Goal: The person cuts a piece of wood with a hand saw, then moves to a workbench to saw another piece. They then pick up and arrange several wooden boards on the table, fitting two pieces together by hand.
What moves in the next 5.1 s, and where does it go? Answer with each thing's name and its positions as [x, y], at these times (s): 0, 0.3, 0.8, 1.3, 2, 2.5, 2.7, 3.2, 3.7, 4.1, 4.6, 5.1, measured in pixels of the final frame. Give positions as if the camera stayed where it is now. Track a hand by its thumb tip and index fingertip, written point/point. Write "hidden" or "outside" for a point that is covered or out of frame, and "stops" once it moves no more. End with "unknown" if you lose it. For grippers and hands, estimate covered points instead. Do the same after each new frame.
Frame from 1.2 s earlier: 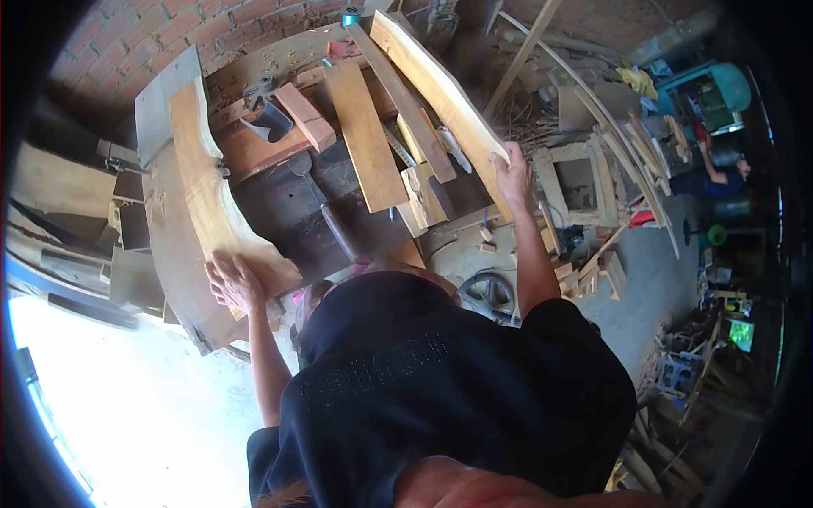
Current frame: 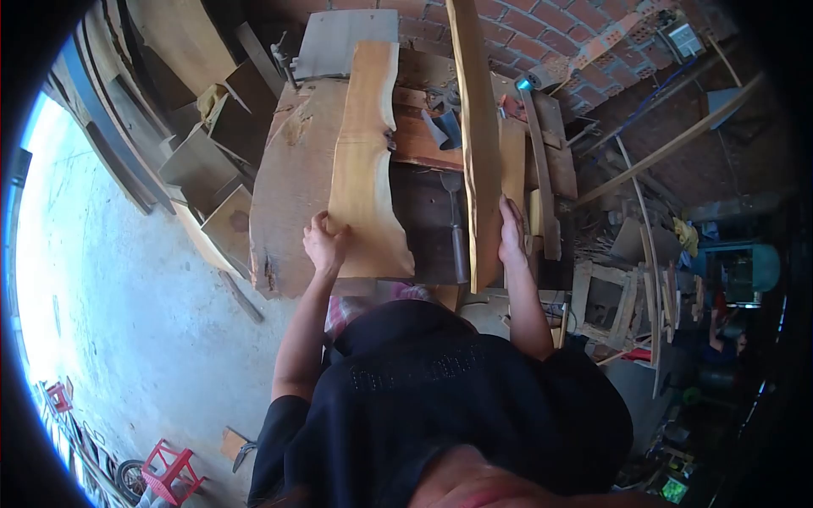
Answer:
wavy-edged wooden board with dark knot: [365, 165] [365, 165] [365, 165] [365, 165] [365, 165] [363, 159] [372, 161] [402, 142] [388, 161] [372, 164] [370, 163] [375, 168]
long pale-edged wooden board: [479, 133] [407, 144] [364, 136] [347, 210] [301, 153] [306, 156] [306, 155] [320, 153] [294, 162] [278, 170] [320, 157] [323, 159]
left hand: [342, 228]/[323, 214] [332, 220]/[327, 214] [335, 193]/[334, 181] [332, 197]/[343, 152] [280, 184]/[272, 195] [299, 176]/[286, 188] [299, 176]/[288, 190] [308, 168]/[311, 189] [298, 172]/[315, 181] [289, 188]/[302, 191] [305, 162]/[316, 179] [317, 171]/[295, 166]
right hand: [503, 198]/[492, 198] [444, 197]/[444, 206] [397, 195]/[401, 203] [480, 241]/[489, 248] [411, 214]/[419, 211] [387, 202]/[393, 215] [402, 201]/[404, 215] [427, 209]/[395, 221] [401, 221]/[395, 231] [385, 217]/[396, 234] [380, 219]/[399, 238] [384, 222]/[402, 241]

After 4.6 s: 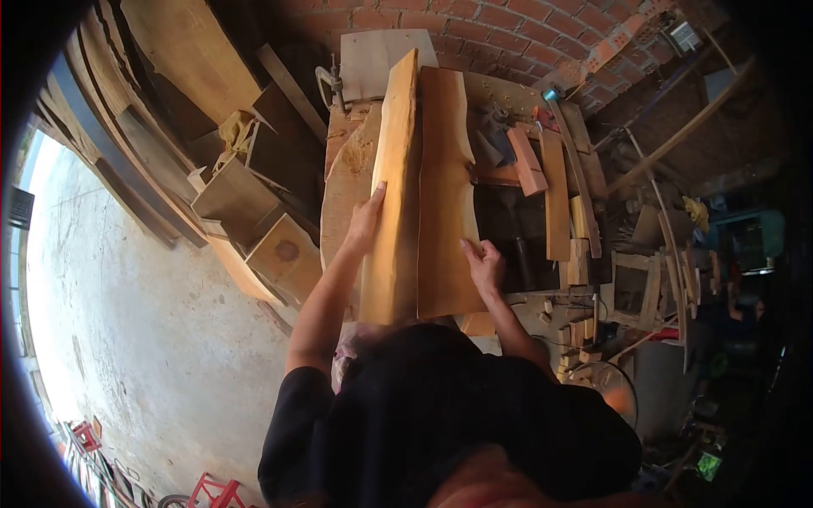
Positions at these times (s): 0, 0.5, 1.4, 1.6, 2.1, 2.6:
left hand: [382, 191]/[390, 206] [392, 198]/[364, 194] [417, 229]/[381, 191] [422, 235]/[389, 193] [423, 243]/[396, 197] [424, 245]/[401, 203]
right hand: [463, 241]/[480, 257] [465, 243]/[480, 258] [459, 236]/[474, 243] [458, 239]/[473, 244] [457, 237]/[474, 246] [458, 237]/[473, 240]

